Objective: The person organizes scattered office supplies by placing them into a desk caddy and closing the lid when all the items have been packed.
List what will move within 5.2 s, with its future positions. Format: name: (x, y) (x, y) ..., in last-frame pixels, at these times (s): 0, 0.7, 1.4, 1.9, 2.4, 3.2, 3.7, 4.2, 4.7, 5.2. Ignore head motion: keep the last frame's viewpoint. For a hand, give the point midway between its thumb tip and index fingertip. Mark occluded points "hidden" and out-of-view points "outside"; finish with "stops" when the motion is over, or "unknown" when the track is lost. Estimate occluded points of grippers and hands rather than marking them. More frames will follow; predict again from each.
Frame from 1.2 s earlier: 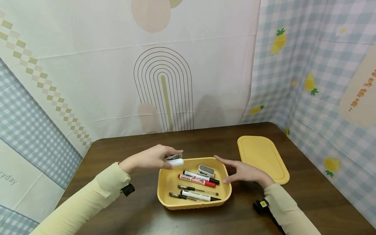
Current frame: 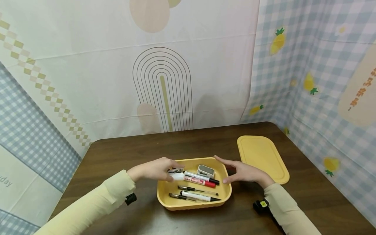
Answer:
small white stapler: (176, 174) (177, 180) (176, 183) stops
left hand: (181, 173) (181, 178) (181, 181) (180, 180) (180, 173) (178, 162) (178, 157) (183, 149) (197, 138) (209, 123)

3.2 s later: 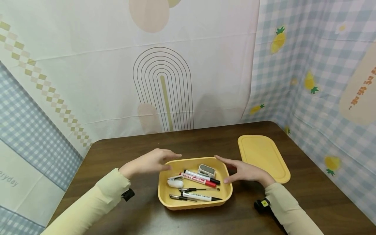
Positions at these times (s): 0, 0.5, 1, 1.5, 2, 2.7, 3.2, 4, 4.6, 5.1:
left hand: (179, 162) (179, 157) (184, 149) (197, 137) (209, 123) (221, 111) (229, 116) (242, 131) (244, 139) (243, 143)
right hand: (221, 167) (220, 166) (223, 160) (235, 147) (250, 132) (271, 119) (276, 119) (283, 129) (282, 135) (281, 142)

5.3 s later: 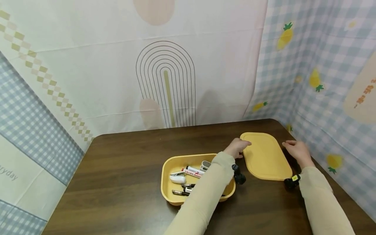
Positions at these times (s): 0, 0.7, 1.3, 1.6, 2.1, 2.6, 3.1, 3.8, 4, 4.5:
yellow plastic lid: (266, 155) (266, 155) (266, 155) (266, 156) (268, 155) (269, 151) (270, 143) (272, 127) (271, 122) (268, 115)
left hand: (249, 142) (249, 144) (248, 144) (248, 144) (249, 143) (250, 141) (249, 133) (250, 117) (249, 111) (246, 103)
right hand: (286, 141) (282, 142) (281, 142) (281, 143) (283, 142) (285, 137) (286, 129) (294, 115) (295, 111) (297, 104)

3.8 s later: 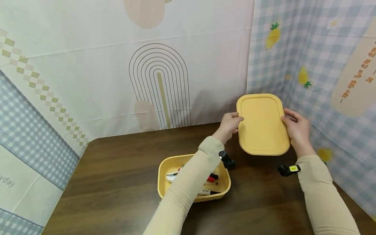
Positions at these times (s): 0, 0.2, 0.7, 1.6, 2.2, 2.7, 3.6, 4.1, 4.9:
yellow plastic lid: (263, 124) (262, 119) (257, 112) (248, 117) (234, 120) (229, 124) (230, 128) (228, 130) (223, 131)
left hand: (243, 115) (241, 109) (237, 102) (227, 107) (212, 115) (205, 123) (197, 117) (195, 108) (198, 110)
right hand: (284, 111) (285, 107) (286, 101) (271, 109) (257, 110) (252, 110) (250, 110) (246, 111) (239, 110)

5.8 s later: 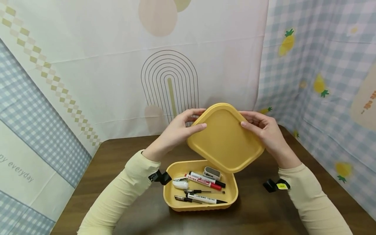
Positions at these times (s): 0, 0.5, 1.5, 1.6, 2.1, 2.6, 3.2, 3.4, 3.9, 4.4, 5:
yellow plastic lid: (226, 138) (222, 139) (220, 141) (219, 141) (219, 139) (218, 135) (211, 130) (209, 129) (208, 126) (208, 127) (207, 128)
left hand: (208, 118) (206, 122) (207, 129) (207, 129) (206, 126) (201, 124) (191, 121) (188, 120) (184, 118) (182, 118) (181, 120)
right hand: (241, 119) (235, 120) (232, 122) (231, 122) (231, 120) (236, 116) (252, 110) (251, 115) (245, 123) stops

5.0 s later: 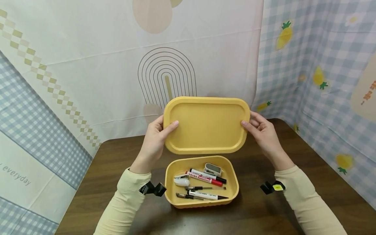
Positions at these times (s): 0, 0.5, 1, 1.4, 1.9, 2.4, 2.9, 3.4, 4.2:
yellow plastic lid: (206, 125) (205, 128) (204, 131) (204, 133) (205, 135) (207, 136) (207, 135) (204, 138) (202, 148)
left hand: (180, 118) (178, 119) (175, 121) (174, 124) (168, 121) (169, 121) (161, 118) (159, 121) (160, 131)
right hand: (244, 117) (245, 115) (242, 116) (240, 117) (239, 116) (245, 113) (251, 110) (246, 111) (239, 121)

